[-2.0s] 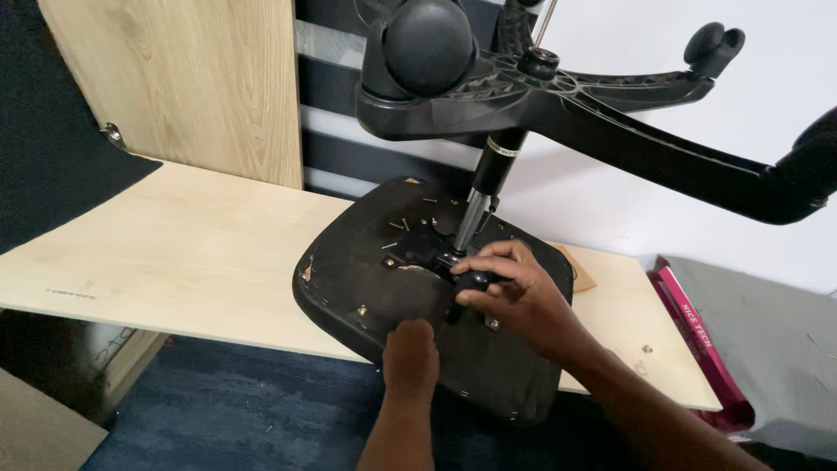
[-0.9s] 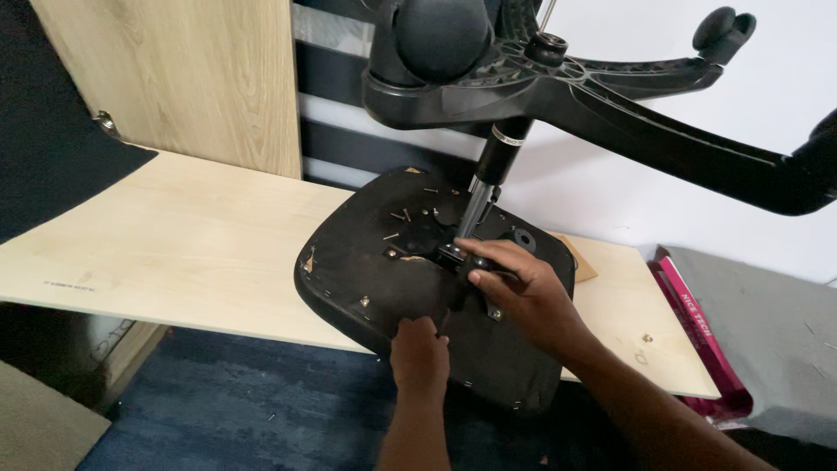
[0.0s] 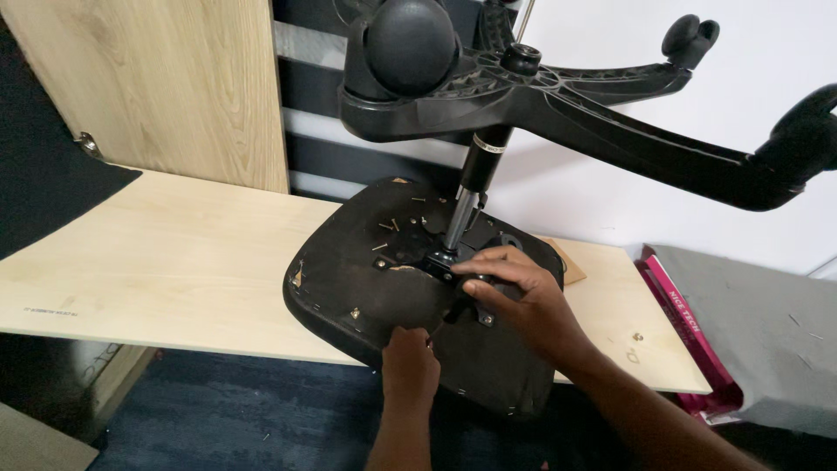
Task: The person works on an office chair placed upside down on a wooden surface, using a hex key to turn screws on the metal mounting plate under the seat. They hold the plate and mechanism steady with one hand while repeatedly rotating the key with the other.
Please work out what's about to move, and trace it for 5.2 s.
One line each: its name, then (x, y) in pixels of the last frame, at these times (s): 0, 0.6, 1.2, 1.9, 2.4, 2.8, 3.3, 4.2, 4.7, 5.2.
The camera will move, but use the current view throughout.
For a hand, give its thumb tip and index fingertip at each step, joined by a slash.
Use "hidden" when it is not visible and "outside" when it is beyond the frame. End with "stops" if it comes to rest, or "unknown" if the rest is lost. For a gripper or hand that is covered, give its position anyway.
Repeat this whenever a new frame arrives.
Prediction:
left hand: (428, 346)/(424, 343) (428, 350)/(424, 345) (436, 356)/(422, 349) (447, 327)/(443, 327) (451, 327)/(444, 326) (451, 328)/(442, 327) (440, 331)/(443, 332) (428, 344)/(430, 350) (463, 308)/(459, 269) (472, 304)/(453, 273)
right hand: (473, 291)/(461, 273) (468, 289)/(450, 263) (472, 296)/(455, 269) (480, 291)/(462, 256) (472, 292)/(455, 258) (478, 282)/(463, 247) (478, 282)/(464, 256) (463, 299)/(453, 273) (460, 293)/(447, 268) (460, 291)/(453, 259)

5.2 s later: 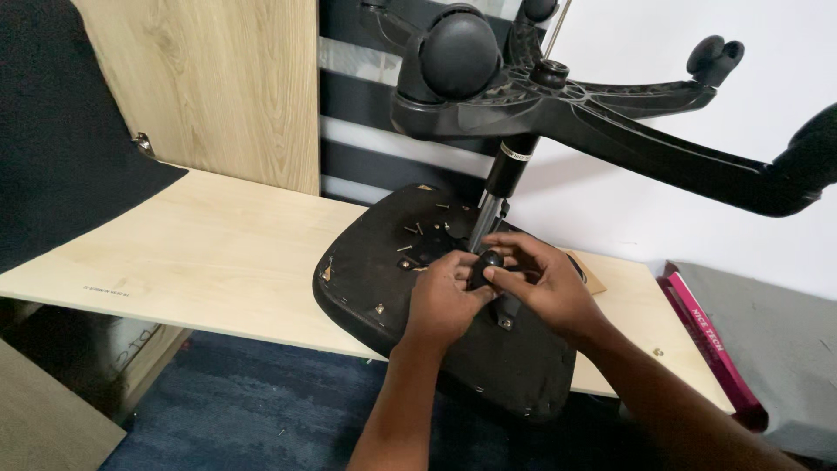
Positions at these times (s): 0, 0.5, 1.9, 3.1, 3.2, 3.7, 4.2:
black-handled screwdriver: (480, 277) (478, 275) (482, 297) (494, 289) (493, 290) (490, 316) (497, 313)
left hand: (499, 291)/(481, 262) (492, 291)/(477, 259) (449, 331)/(447, 331) (504, 309)/(494, 271) (499, 308)/(489, 277) (457, 348)/(453, 336) (459, 349)/(452, 345)
right hand: (489, 276)/(483, 248) (498, 275)/(490, 242) (501, 286)/(496, 260) (510, 286)/(501, 245) (511, 289)/(500, 247) (511, 318)/(497, 282) (519, 311)/(510, 272)

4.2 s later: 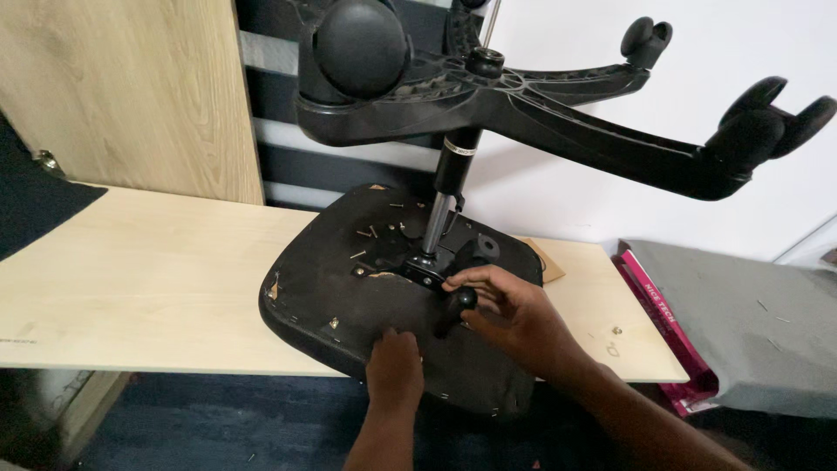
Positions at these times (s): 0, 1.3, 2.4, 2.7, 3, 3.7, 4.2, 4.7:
black office chair with wheeled base: (451, 175) (438, 183) (434, 178) (432, 189) (428, 201) (437, 182) (437, 174) (435, 174)
black-handled screwdriver: (449, 319) (398, 298) (380, 291) (390, 312) (399, 329) (421, 318) (425, 299) (427, 314)
left hand: (417, 358)/(409, 354) (301, 306)/(247, 334) (290, 311)/(246, 340) (292, 338)/(243, 373) (292, 369)/(258, 411) (334, 363)/(298, 421) (356, 356)/(275, 369) (386, 369)/(396, 350)
right hand: (467, 320)/(454, 280) (398, 308)/(395, 290) (376, 303)/(384, 284) (389, 325)/(391, 304) (402, 346)/(397, 323) (424, 333)/(422, 313) (433, 312)/(435, 295) (427, 321)/(433, 308)

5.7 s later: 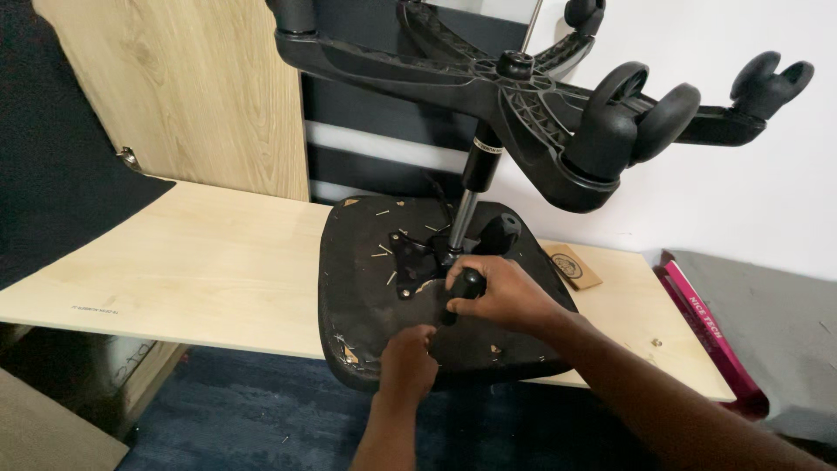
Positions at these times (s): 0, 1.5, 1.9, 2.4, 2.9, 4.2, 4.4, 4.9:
black-handled screwdriver: (454, 306) (454, 306) (445, 307) (444, 300) (440, 297) (442, 301) (440, 306) (434, 310)
left hand: (430, 355)/(434, 336) (431, 344)/(430, 347) (425, 349)/(424, 347) (416, 349)/(418, 340) (411, 354)/(414, 341) (413, 350)/(415, 341) (414, 353)/(411, 346) (412, 351)/(411, 347)
right hand: (453, 310)/(456, 295) (457, 289)/(442, 262) (454, 299)/(428, 274) (453, 286)/(429, 256) (438, 281)/(426, 257) (442, 286)/(430, 262) (442, 287)/(434, 261) (432, 298)/(426, 271)

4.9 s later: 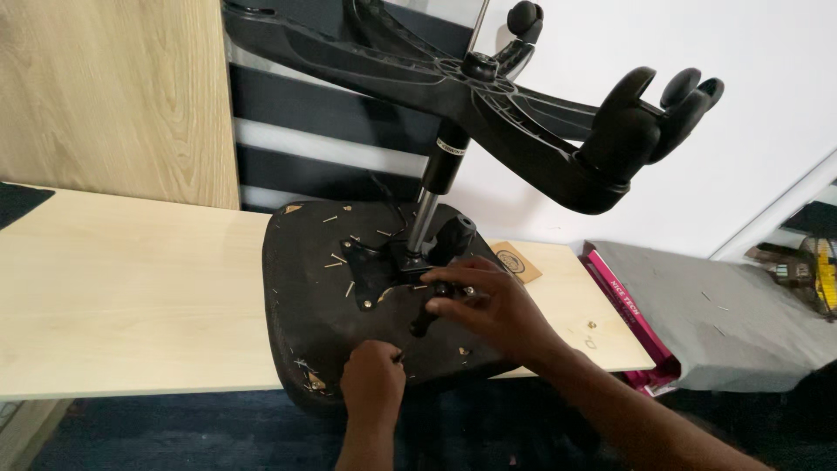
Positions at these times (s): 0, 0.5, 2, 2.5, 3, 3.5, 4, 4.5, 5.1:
black-handled screwdriver: (426, 315) (420, 316) (410, 289) (418, 285) (415, 280) (415, 279) (422, 305) (427, 314) (427, 315)
left hand: (398, 360)/(394, 356) (401, 359)/(396, 356) (433, 280)/(416, 258) (436, 290)/(414, 269) (439, 280)/(407, 263) (437, 276)/(415, 260) (390, 370)/(389, 341) (395, 361)/(391, 357) (405, 332)/(420, 314)
right hand: (440, 304)/(427, 277) (430, 298)/(416, 274) (419, 313)/(415, 291) (418, 311)/(417, 305) (415, 304)/(413, 291) (415, 294)/(409, 272) (427, 297)/(428, 272) (432, 306)/(425, 276) (439, 296)/(426, 252)

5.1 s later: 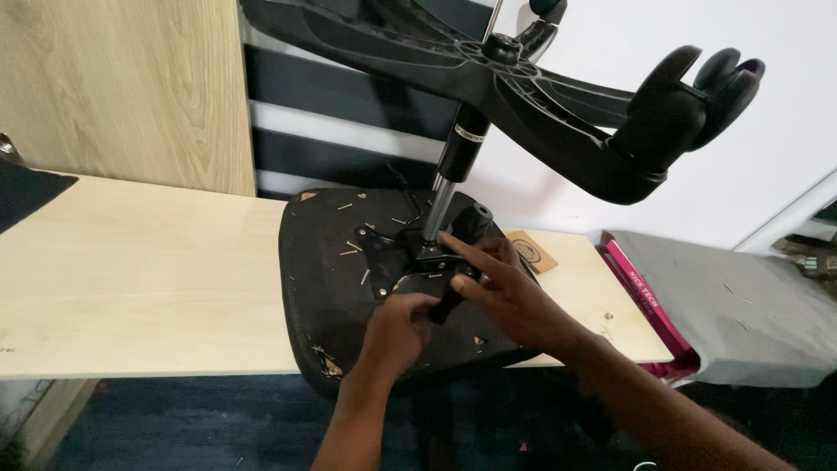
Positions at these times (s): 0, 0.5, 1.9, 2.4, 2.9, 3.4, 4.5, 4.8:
left hand: (423, 321)/(437, 303) (440, 318)/(435, 302) (469, 296)/(462, 271) (428, 343)/(426, 314) (421, 341)/(417, 339) (420, 347)/(416, 341) stops
right hand: (459, 285)/(445, 241) (455, 290)/(433, 272) (463, 282)/(448, 256) (460, 284)/(450, 261) (464, 286)/(456, 266) (464, 291)/(459, 260) (469, 279)/(455, 253) (467, 288)/(455, 264)

